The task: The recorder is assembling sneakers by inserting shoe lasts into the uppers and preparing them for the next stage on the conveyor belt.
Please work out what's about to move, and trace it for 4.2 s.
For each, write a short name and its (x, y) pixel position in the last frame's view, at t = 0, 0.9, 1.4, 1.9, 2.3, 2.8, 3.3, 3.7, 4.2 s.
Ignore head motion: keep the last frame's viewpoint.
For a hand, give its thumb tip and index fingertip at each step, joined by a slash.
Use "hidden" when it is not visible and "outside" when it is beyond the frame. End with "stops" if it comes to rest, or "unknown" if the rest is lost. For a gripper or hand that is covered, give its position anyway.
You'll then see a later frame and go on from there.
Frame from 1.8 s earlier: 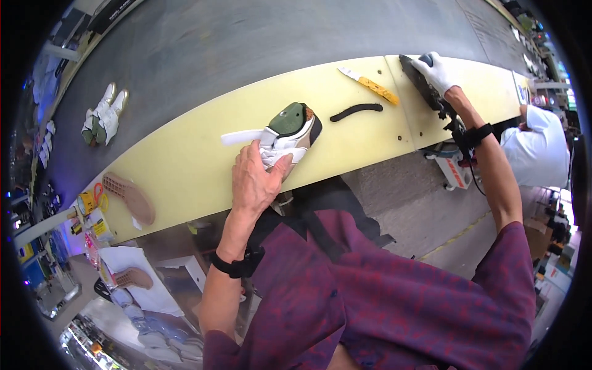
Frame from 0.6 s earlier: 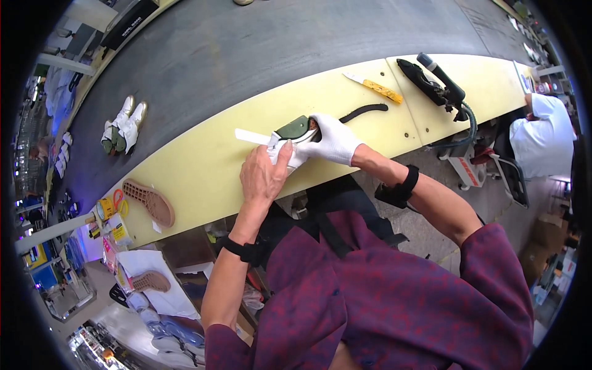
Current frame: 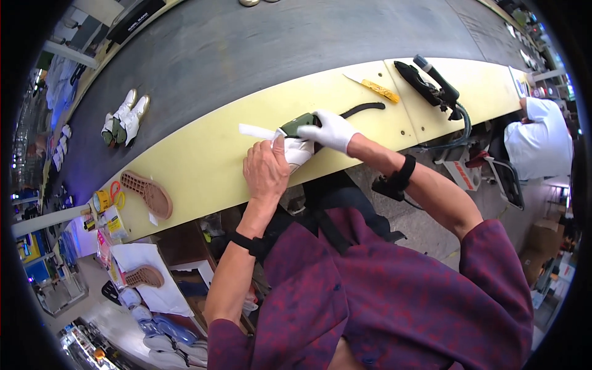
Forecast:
white and gold sneaker with green last: (295, 143) (291, 144) (291, 147) (286, 147) (276, 147) (276, 147) (273, 148) (281, 139) (297, 140)
black steam iron with hose: (426, 85) (426, 85) (418, 81) (346, 127) (305, 146) (296, 139) (304, 136) (375, 100) (421, 79)
left hand: (280, 141)/(271, 150) (286, 160)/(266, 150) (277, 175)/(260, 153) (262, 182)/(254, 171) (254, 178)/(250, 174) (253, 181)/(250, 175) (229, 187)/(223, 172) (265, 154)/(253, 149) (305, 157)/(271, 148)
right hand: (297, 130)/(309, 129) (294, 140)/(306, 130) (408, 67)/(419, 55) (330, 130)/(341, 120) (297, 164)/(317, 151) (289, 147)/(313, 135) (295, 143)/(312, 135) (358, 93)/(369, 97) (414, 59)/(420, 52)

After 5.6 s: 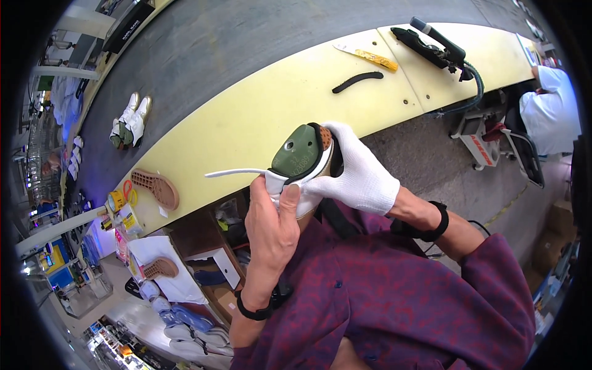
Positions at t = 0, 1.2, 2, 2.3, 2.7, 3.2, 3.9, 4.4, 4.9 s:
white and gold sneaker with green last: (299, 171) (294, 185) (288, 189) (288, 190) (287, 189) (272, 158) (278, 141) (278, 144) (280, 147)
left hand: (293, 184)/(273, 176) (307, 217)/(274, 176) (288, 210)/(282, 186) (269, 193)/(284, 182) (242, 166)/(284, 174) (270, 155)/(265, 147) (268, 162)/(251, 133) (257, 152)/(252, 130) (262, 158)/(258, 130)
right hand: (308, 183)/(322, 125) (303, 172)/(310, 149) (309, 189)/(307, 140) (314, 159)/(312, 145) (321, 141)/(314, 156) (296, 142)/(294, 148) (253, 111)/(261, 105) (273, 129)/(269, 125) (299, 134)/(283, 134)

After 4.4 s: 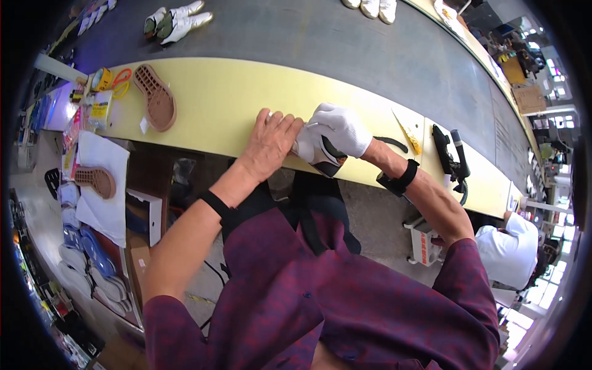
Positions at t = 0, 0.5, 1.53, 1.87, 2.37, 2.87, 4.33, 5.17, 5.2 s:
white and gold sneaker with green last: (312, 148) (311, 152) (359, 139) (343, 139) (312, 135) (299, 148) (317, 128) (314, 133) (312, 134)
black steam iron with hose: (450, 154) (450, 154) (450, 154) (450, 154) (450, 154) (450, 154) (368, 139) (354, 135) (351, 135)
left hand: (283, 141)/(297, 120) (281, 148)/(302, 124) (343, 145)/(355, 80) (339, 155)/(317, 104) (313, 145)/(305, 117) (266, 133)/(255, 91) (282, 154)/(285, 134) (287, 165)/(287, 144) (287, 165)/(286, 144)
right hand: (315, 133)/(314, 127) (331, 152)/(321, 143) (383, 173)/(356, 156) (370, 176)/(348, 156) (327, 176)/(319, 158) (327, 175)/(318, 160) (348, 137)/(364, 133) (333, 143)/(352, 137) (330, 143)/(350, 136)

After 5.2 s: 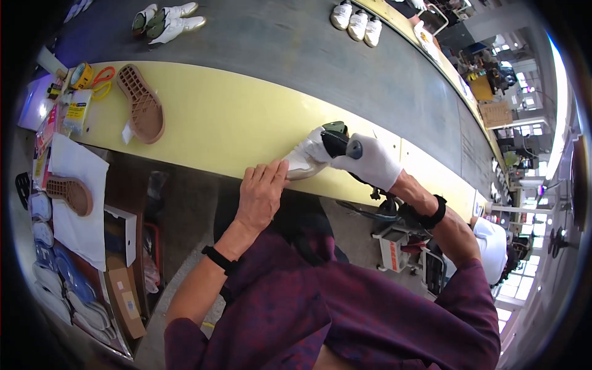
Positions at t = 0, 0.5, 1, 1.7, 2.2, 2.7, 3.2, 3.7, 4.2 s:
white and gold sneaker with green last: (308, 154) (307, 155) (312, 152) (304, 152) (322, 143) (321, 150) (333, 175) (337, 200) (338, 193)
black steam iron with hose: (351, 157) (342, 160) (350, 156) (337, 156) (414, 168) (418, 165) (422, 171) stops
left hand: (283, 183)/(284, 163) (268, 181)/(270, 161) (285, 181)/(290, 162) (207, 151)/(213, 157) (305, 173)/(293, 136) (310, 171)/(292, 137) (329, 180)/(319, 165) (334, 173)/(326, 180) (339, 194)/(312, 181)
right hand: (330, 164)/(345, 157) (325, 169)/(343, 164) (330, 163)/(347, 158) (322, 167)/(338, 162) (401, 150)/(408, 155) (421, 148)/(427, 146) (364, 187)/(364, 172) (358, 190)/(348, 174) (357, 197)/(347, 183)

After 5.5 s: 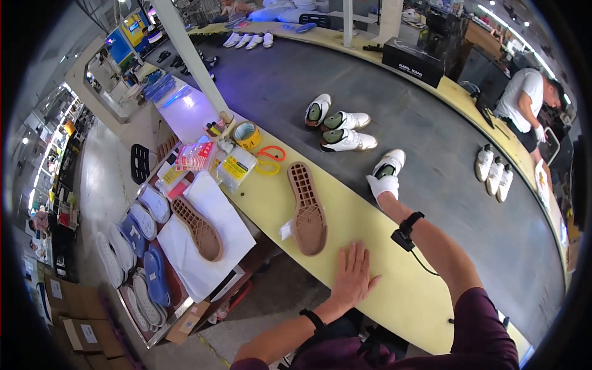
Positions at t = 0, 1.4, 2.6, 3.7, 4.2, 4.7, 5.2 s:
white and gold sneaker with green last: (388, 169) (428, 194) stops
left hand: (378, 276)/(364, 252) (369, 264)/(364, 242) (362, 267)/(357, 242) (355, 260)/(356, 237) (357, 259)/(354, 236) (359, 258)/(359, 236) (353, 262)/(353, 241)
right hand: (365, 177)/(389, 180) (419, 346)/(424, 340) (424, 331)/(430, 326) (427, 324)/(432, 321) (427, 319)/(430, 314) (426, 324)/(430, 322) (425, 329)/(429, 326)

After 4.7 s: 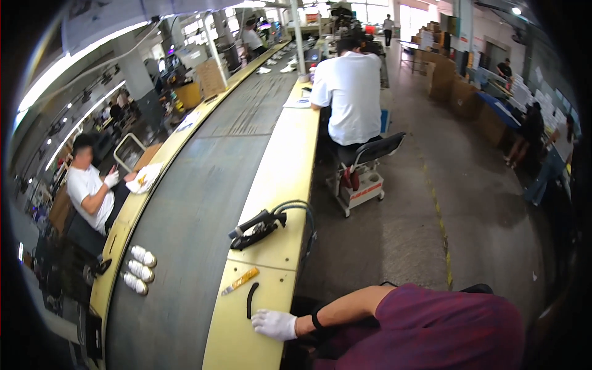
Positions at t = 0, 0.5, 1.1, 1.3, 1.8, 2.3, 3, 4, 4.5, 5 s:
right hand: (263, 334)/(260, 330) (266, 336)/(262, 333) (268, 335)/(261, 333) (269, 336)/(262, 334) (273, 342)/(266, 339) (271, 343)/(266, 341) (270, 345)/(264, 341) (277, 346)/(271, 344) (281, 343)/(275, 341) (310, 327)/(307, 326)

